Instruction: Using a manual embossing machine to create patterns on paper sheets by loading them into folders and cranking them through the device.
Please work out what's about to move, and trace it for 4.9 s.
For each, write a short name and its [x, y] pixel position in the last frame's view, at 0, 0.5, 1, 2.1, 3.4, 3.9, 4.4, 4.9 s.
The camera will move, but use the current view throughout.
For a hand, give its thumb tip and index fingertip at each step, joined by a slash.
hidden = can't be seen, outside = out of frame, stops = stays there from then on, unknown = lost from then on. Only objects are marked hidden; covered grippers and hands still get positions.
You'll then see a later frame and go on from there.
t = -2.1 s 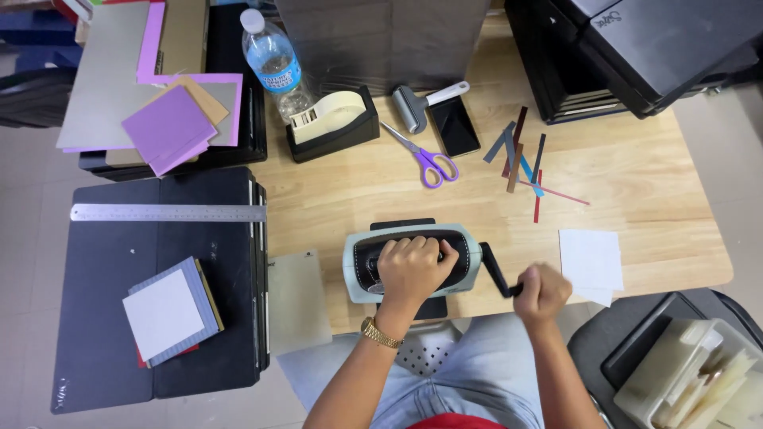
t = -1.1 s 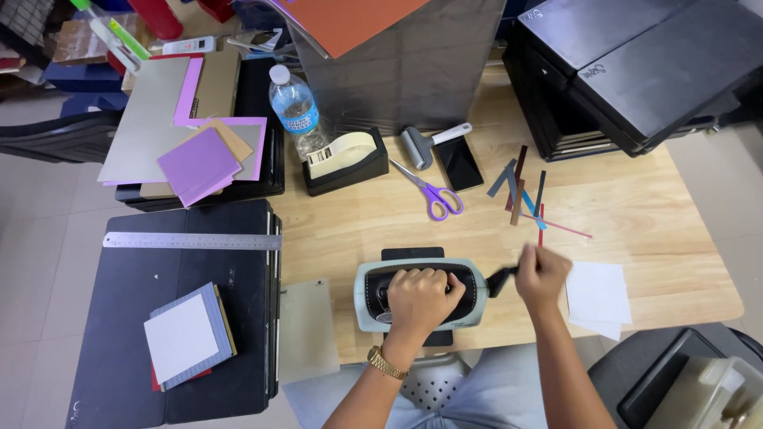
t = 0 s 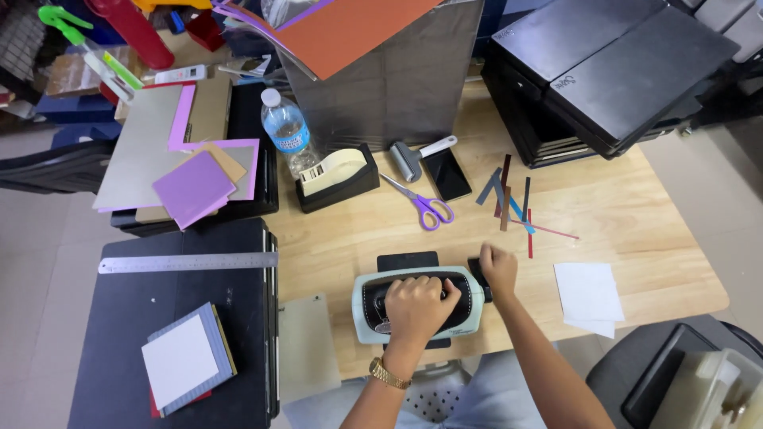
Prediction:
right hand: [485, 245]/[487, 265] [528, 269]/[531, 298] [488, 294]/[493, 309] [515, 333]/[523, 362] [499, 244]/[497, 265] [524, 337]/[528, 362] [491, 262]/[497, 285] [528, 279]/[532, 307]

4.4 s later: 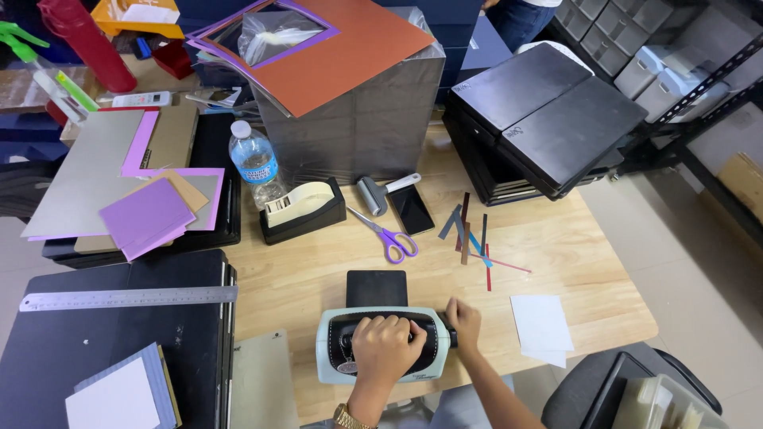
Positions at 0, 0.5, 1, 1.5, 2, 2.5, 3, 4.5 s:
right hand: [453, 297]/[459, 319] [488, 313]/[493, 341] [468, 372]/[476, 398] [447, 326]/[457, 332] [468, 277]/[467, 298] [489, 338]/[488, 368] [466, 366]/[470, 386] [454, 342]/[459, 354]

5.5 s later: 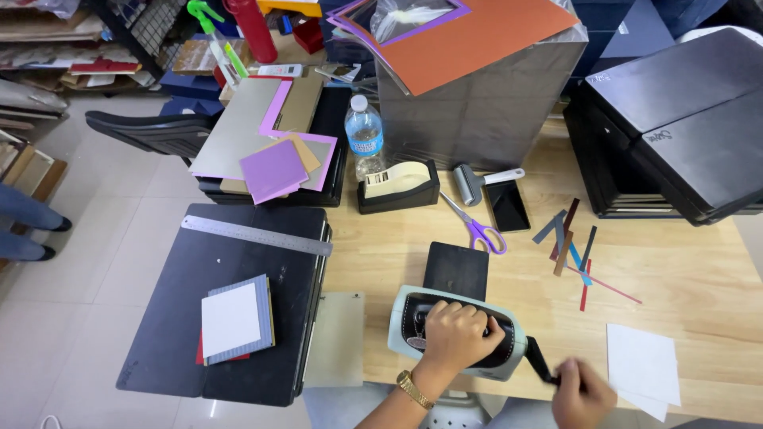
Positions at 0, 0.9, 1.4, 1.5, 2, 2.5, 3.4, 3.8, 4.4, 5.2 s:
mint and black embossing machine: [457, 332] [454, 327] [454, 327] [455, 330] [454, 331] [451, 354] [456, 335] [447, 302] [439, 270] [439, 270]
black embossing pad: [455, 274] [453, 269] [455, 272] [455, 273] [458, 274] [463, 277] [620, 371] [621, 384] [497, 386] [484, 370]
left hand: [486, 317]/[473, 336] [489, 317]/[474, 332] [487, 317]/[474, 330] [488, 315]/[474, 331] [487, 325]/[468, 345] [489, 378]/[460, 398] [494, 322]/[465, 339] [483, 280]/[458, 294] [489, 352]/[475, 317] [480, 404]/[466, 350]
right hand: [572, 360]/[557, 372] [554, 375]/[549, 399] [543, 285]/[540, 300] [531, 299]/[531, 312] [504, 286]/[505, 274] [473, 285]/[469, 268] [617, 385]/[619, 375] [611, 394]/[611, 382] [497, 388]/[500, 376] [497, 375]/[505, 377]

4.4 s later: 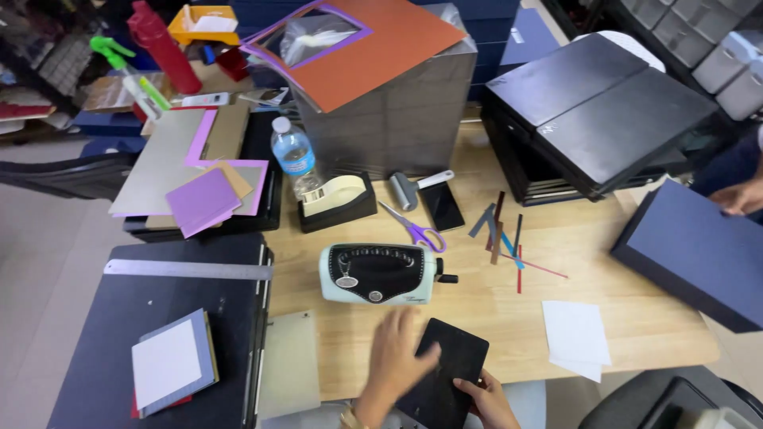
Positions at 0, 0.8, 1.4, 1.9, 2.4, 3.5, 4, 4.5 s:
black embossing pad: [444, 374] [421, 360] [377, 343] [377, 368] [318, 419] stops
black embossing pad: hidden [453, 374] [369, 363] stops
translucent embossing folder: hidden [459, 371] [444, 361] [477, 366] [463, 370] hidden hidden [428, 363]
white embossed paper sheet: hidden hidden [444, 361] [477, 366] [463, 370] hidden hidden [429, 365]
left hand: [436, 344]/[419, 313] [437, 397]/[419, 348] [380, 379]/[388, 336] [412, 407]/[412, 353] [413, 368]/[425, 347] unknown
right hand: [455, 379]/[457, 367] [454, 367]/[462, 368] [450, 364]/[468, 352] [487, 368]/[502, 361] [477, 370]/[488, 357] unknown

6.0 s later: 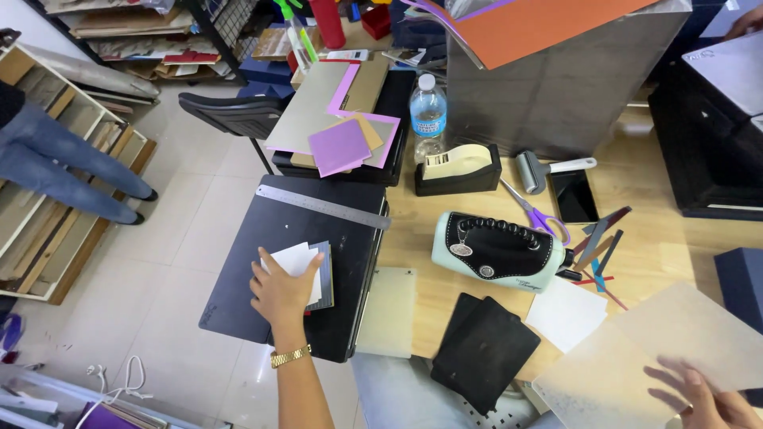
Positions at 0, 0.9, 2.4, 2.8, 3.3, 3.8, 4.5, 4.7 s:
translucent embossing folder: [653, 361] [652, 366] [515, 400] [447, 357] [475, 357] [474, 338] [473, 344] [473, 344]
large white paper sheet: [566, 312] [566, 312] [566, 312] [560, 313] [599, 313] [564, 333] [470, 321] [396, 315]
small white paper sheet: hidden hidden [555, 337] [554, 341] [562, 330] [567, 323] [577, 312] [585, 316]
left hand: [319, 253]/[259, 251] [340, 265]/[283, 244] [506, 364]/[500, 351] [426, 349]/[438, 361] [434, 336]/[442, 335] [439, 342]/[446, 310] [447, 324]/[444, 310] [384, 322]/[374, 308]
right hand: [690, 370]/[674, 367] [681, 366]/[670, 371] [570, 385]/[549, 368] [547, 320]/[581, 290] [620, 319]/[630, 306] [589, 360]/[595, 338] [580, 313]/[574, 318] [598, 249]/[595, 247]

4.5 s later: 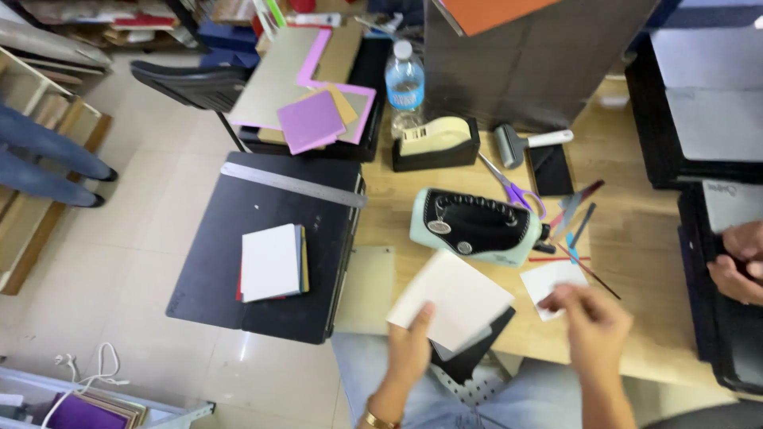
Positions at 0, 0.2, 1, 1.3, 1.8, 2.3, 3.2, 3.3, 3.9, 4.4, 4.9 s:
large white paper sheet: [451, 300] [376, 297] [334, 304] [306, 264] [362, 236] [414, 245] [435, 250] [436, 251] [463, 252] [547, 276] [593, 279]
purple-handled scissors: [513, 191] [513, 191] [540, 194] [593, 233] [547, 321] [485, 343] [499, 337] [500, 337] [518, 336] [595, 337] [638, 330]
left hand: [428, 304]/[424, 289] [365, 304]/[354, 289] [329, 312]/[313, 290] [301, 277]/[272, 255] [353, 243]/[326, 214] [406, 255]/[383, 217] [426, 259]/[403, 221] [428, 259]/[405, 221] [456, 260]/[435, 229] [538, 278]/[526, 244] [583, 277]/[574, 247]
right hand: [558, 288]/[552, 293] [576, 224]/[573, 222] [551, 209]/[557, 206] [597, 256]/[593, 249] [541, 352]/[529, 323] [493, 394]/[483, 381] [504, 389]/[491, 373] [497, 387]/[496, 378] [507, 375]/[512, 381] [576, 368]/[562, 372] [607, 356]/[603, 372]

